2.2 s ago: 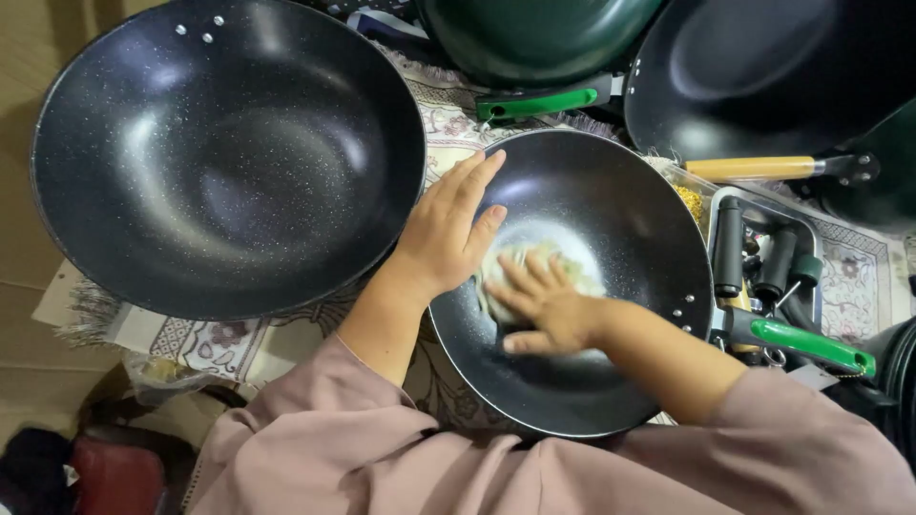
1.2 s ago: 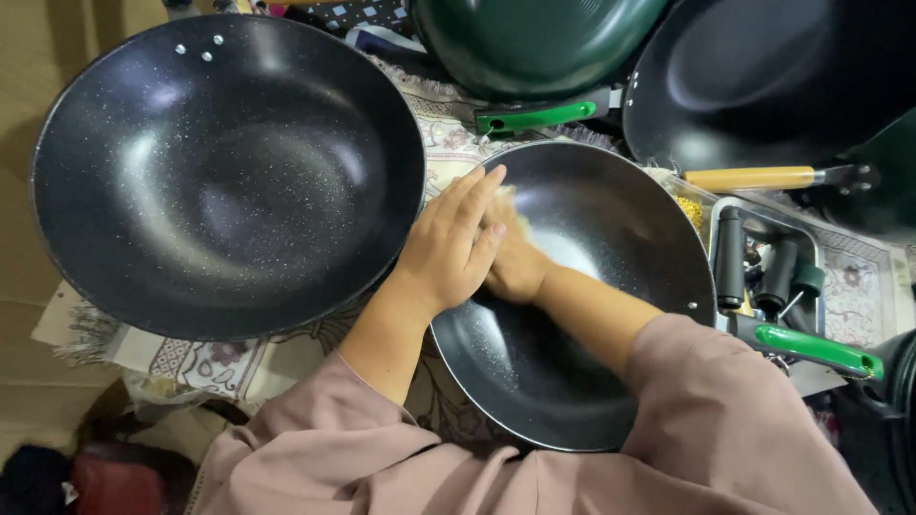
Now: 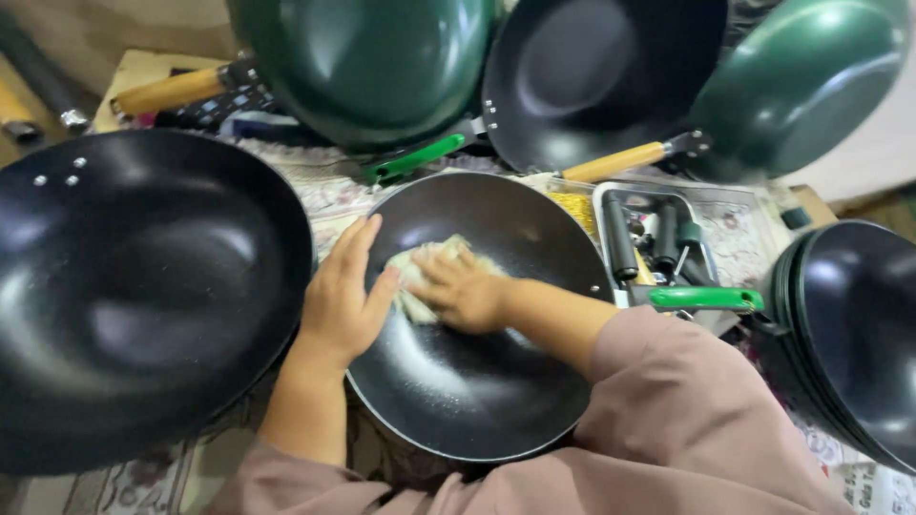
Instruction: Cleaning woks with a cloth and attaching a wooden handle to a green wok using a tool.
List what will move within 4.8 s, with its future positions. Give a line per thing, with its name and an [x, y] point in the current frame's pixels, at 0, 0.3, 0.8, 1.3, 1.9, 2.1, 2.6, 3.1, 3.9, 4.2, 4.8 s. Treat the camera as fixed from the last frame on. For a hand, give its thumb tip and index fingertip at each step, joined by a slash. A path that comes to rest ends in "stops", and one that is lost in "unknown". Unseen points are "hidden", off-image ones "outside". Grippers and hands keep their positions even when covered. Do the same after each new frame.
pale wiping cloth: [434, 276] [491, 366] [648, 318] [717, 295] [690, 293] [729, 293] [711, 300] [656, 302] [697, 296] [675, 300] [683, 300]
left hand: [394, 269]/[376, 218] [398, 267]/[379, 216] [412, 275]/[402, 228] [413, 280]/[406, 235] [412, 282]/[403, 236] [415, 284]/[406, 239] [415, 285]/[405, 241] [416, 290]/[405, 245] [417, 290]/[405, 245] [417, 288]/[405, 242] [406, 319]/[398, 272]
right hand: [444, 316]/[408, 286] [507, 408]/[474, 383] [657, 357]/[647, 326] [705, 312]/[721, 281] [679, 317]/[686, 282] [716, 307]/[731, 286] [703, 326]/[716, 287] [666, 322]/[652, 289] [698, 322]/[699, 284] [673, 333]/[673, 286] [687, 324]/[684, 302]

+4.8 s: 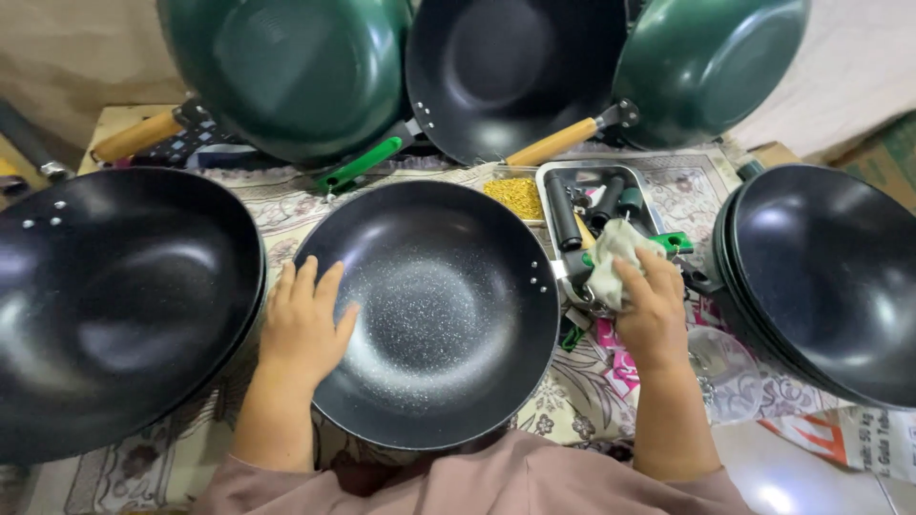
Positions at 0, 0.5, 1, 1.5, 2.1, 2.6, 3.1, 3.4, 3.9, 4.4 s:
green wok with green and black handle: [425, 315] [431, 330] [479, 365] [504, 379] [505, 356] [466, 225] [402, 243] [399, 313] stops
pale wiping cloth: [618, 262] [581, 327] [601, 284] [629, 298] [602, 236] [550, 131] [468, 343] [421, 383] [340, 264] [483, 289]
left hand: [354, 309]/[337, 266] [349, 389]/[328, 337] [367, 373]/[348, 316] [386, 422]/[371, 361] [367, 354]/[352, 305] [331, 212]/[303, 183] [266, 177]/[254, 152] [262, 211]/[242, 186] [274, 228]/[263, 202] [284, 221]/[280, 210]
right hand: [627, 285]/[618, 264] [557, 365]/[593, 316] [597, 316]/[600, 271] [623, 329]/[617, 283] [616, 272]/[599, 229] [578, 156]/[555, 122] [466, 369]/[480, 345] [441, 450]/[423, 385] [371, 294]/[328, 262] [501, 318]/[485, 280]

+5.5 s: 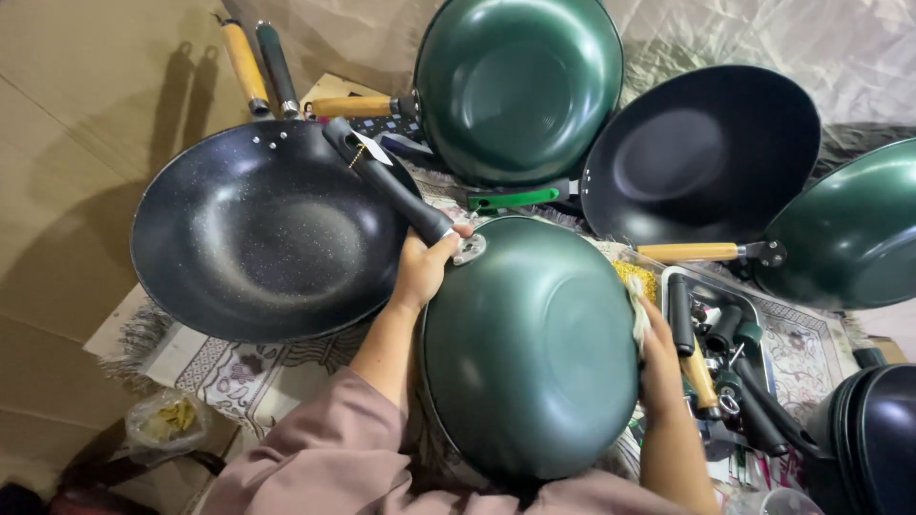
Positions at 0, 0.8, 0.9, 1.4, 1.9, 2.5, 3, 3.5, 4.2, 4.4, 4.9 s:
pale wiping cloth: [637, 315] [449, 315] [458, 271] [603, 263] [624, 410] [568, 283] [515, 394] [475, 257] [644, 335] [635, 404] [486, 402]
right hand: [642, 333]/[638, 300] [459, 354]/[436, 316] [473, 291]/[453, 264] [610, 259]/[590, 246] [620, 440]/[638, 401] [566, 319]/[571, 277] [492, 453]/[492, 407] [487, 280]/[472, 255] [646, 358]/[649, 331] [615, 433]/[641, 396] [454, 454]/[436, 422]

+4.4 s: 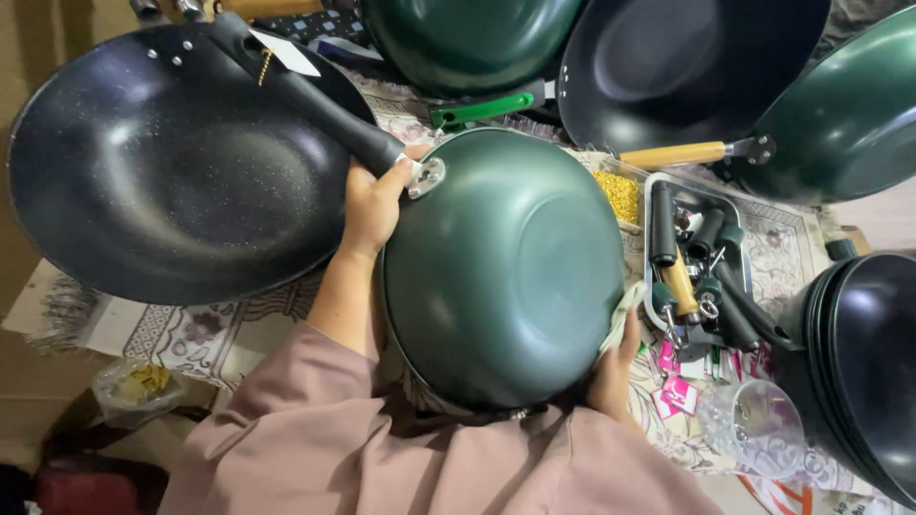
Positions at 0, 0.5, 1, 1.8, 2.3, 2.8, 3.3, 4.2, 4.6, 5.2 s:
pale wiping cloth: [624, 318] [470, 339] [449, 143] [617, 294] [562, 205] [474, 322] [510, 134] [573, 353] [442, 231] [294, 94]
left hand: [416, 162]/[412, 148] [408, 162]/[398, 136] [418, 162]/[402, 139] [409, 162]/[404, 148] [411, 163]/[395, 137] [408, 167]/[387, 136] [422, 171]/[410, 146] [411, 167]/[411, 154] [419, 176]/[426, 168] [444, 200]/[434, 177]
right hand: [605, 348]/[629, 309] [441, 395]/[419, 366] [465, 165]/[448, 134] [605, 330]/[629, 285] [553, 253]/[566, 193] [440, 390]/[419, 357] [518, 166]/[504, 129] [564, 404]/[566, 358] [470, 254]/[443, 240] [291, 122]/[280, 65]

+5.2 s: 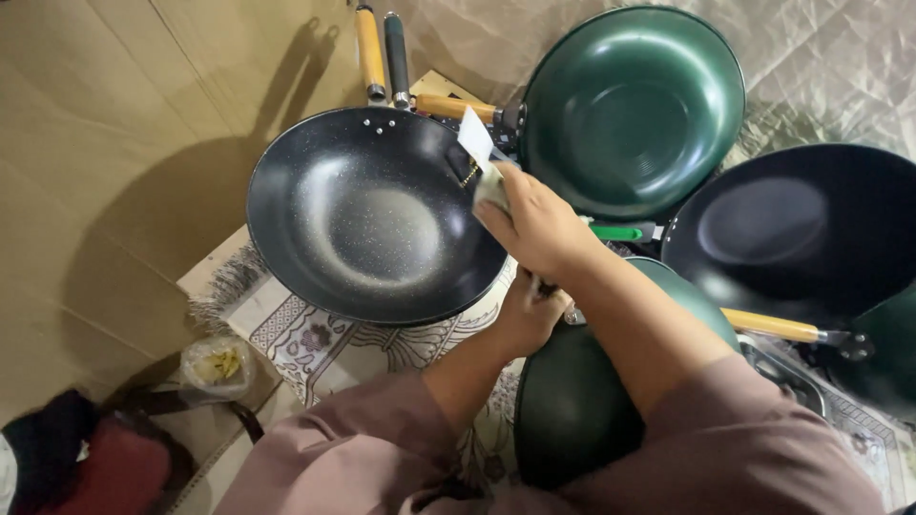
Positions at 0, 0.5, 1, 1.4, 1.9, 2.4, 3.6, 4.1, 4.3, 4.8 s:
green wok with green and black handle: [615, 379] [628, 377] [628, 379] [635, 383] [643, 387] [646, 397] [646, 385] [636, 379] [637, 379] [705, 438]
pale wiping cloth: [491, 189] [512, 227] [492, 194] [527, 240] [622, 350] [646, 274] [643, 503] outside outside outside
left hand: [565, 299]/[561, 278] [554, 299]/[568, 289] [577, 299]/[567, 282] [565, 293]/[566, 270] [568, 287]/[572, 276] [569, 290]/[567, 272] [555, 284]/[540, 262] [546, 279]/[533, 256] [546, 280]/[535, 256] [559, 281]/[555, 267]
right hand: [482, 207]/[488, 167] [504, 258]/[515, 197] [475, 221]/[494, 188] [523, 277]/[544, 236] [565, 439]/[548, 373] [659, 278]/[641, 265] [563, 504]/[565, 488] outside outside outside

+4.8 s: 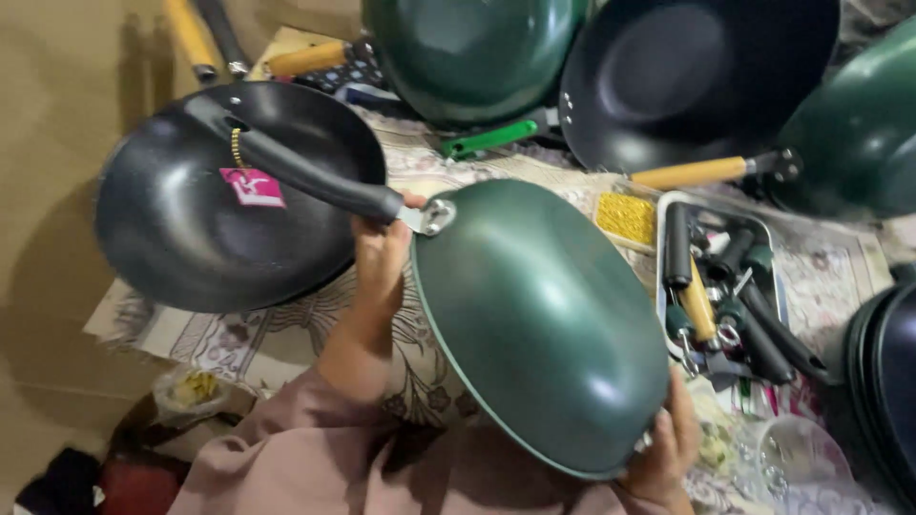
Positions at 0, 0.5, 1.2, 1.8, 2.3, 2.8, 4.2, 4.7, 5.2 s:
green wok with green and black handle: [541, 326] [591, 302] [330, 201] [256, 162] [243, 189] [321, 216] stops
dark wok with black handle: [896, 393] [896, 393] [896, 393] [896, 393] [896, 393] [896, 393] outside outside [875, 347]
left hand: [409, 211]/[405, 198] [435, 279]/[395, 209] [214, 284]/[148, 240] [148, 194]/[118, 155] [112, 219]/[97, 184] [366, 301]/[367, 273] [892, 354]/[877, 305] outside [657, 293]/[648, 215]
right hand: [628, 446]/[666, 414] [756, 340]/[742, 326] [523, 243]/[537, 206] [385, 192]/[398, 156] [371, 237]/[392, 192] [533, 380]/[537, 333] outside outside [750, 493]/[730, 468]

